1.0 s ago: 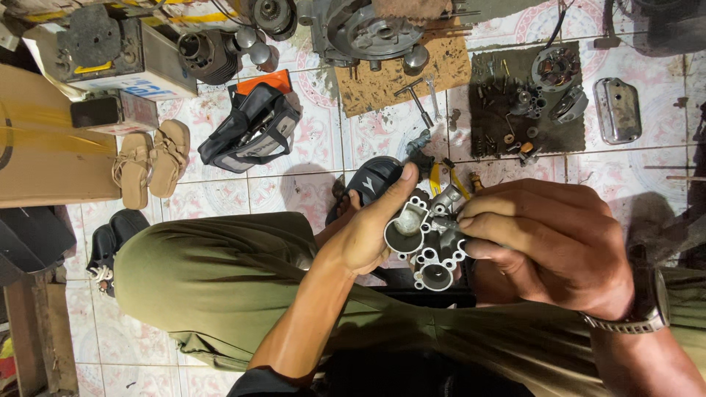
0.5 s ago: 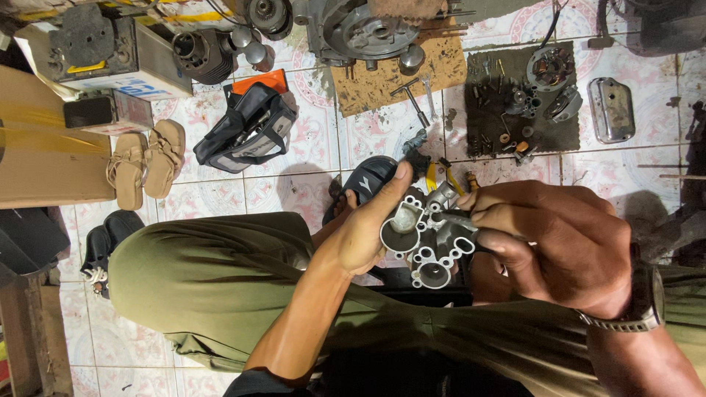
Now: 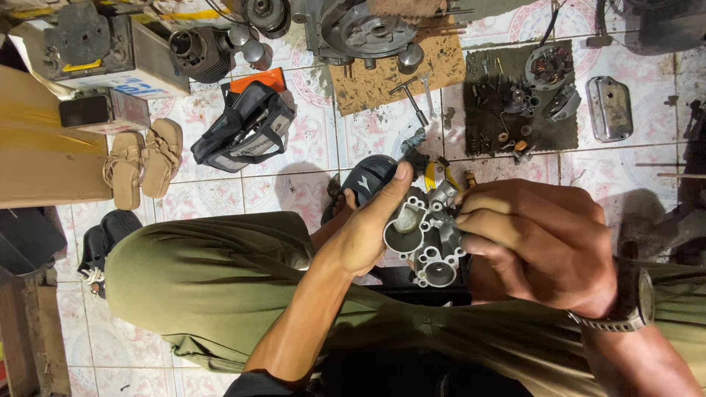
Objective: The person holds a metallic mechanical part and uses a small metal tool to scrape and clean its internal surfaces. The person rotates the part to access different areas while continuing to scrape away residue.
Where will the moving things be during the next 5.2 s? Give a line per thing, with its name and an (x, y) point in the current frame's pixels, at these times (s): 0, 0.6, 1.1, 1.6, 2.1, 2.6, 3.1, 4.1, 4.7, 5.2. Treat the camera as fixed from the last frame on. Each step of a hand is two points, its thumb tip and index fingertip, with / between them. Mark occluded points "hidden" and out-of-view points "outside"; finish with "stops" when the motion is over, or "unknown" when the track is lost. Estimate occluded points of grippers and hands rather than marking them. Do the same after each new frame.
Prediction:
silver metal carburetor body: (428, 234) (430, 228) (433, 225) (434, 221) (434, 218) (431, 223) (431, 220) (434, 224) (435, 221) (429, 216)
small metal scraping tool: (457, 222) (505, 196) (524, 201) (501, 203) (473, 203) (471, 213) (455, 213) (493, 211) (528, 208) (507, 217)
left hand: (398, 173)/(417, 166) (397, 175)/(414, 168) (402, 174)/(416, 172) (398, 170)/(411, 166) (402, 169)/(441, 178) (403, 173)/(415, 165) (403, 169)/(420, 168) (405, 171)/(422, 168) (408, 179)/(425, 222) (407, 181)/(406, 214)
right hand: (478, 249)/(462, 226) (526, 214)/(514, 200) (545, 208)/(531, 196) (516, 213)/(509, 199) (489, 225)/(484, 216) (482, 240)/(480, 224) (457, 238)/(466, 214) (474, 225)/(483, 203) (537, 209)/(520, 208) (510, 218)/(503, 221)

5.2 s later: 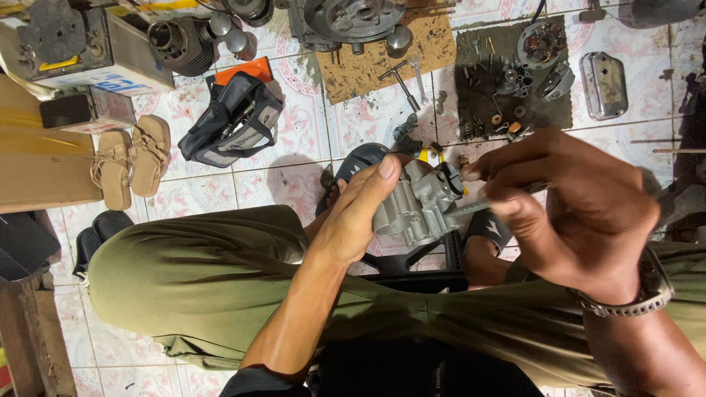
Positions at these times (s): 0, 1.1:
small metal scraping tool: (494, 201) (466, 198)
left hand: (393, 167)/(394, 202) (392, 157)/(410, 201)
right hand: (496, 202)/(491, 205) (459, 212)/(456, 209)

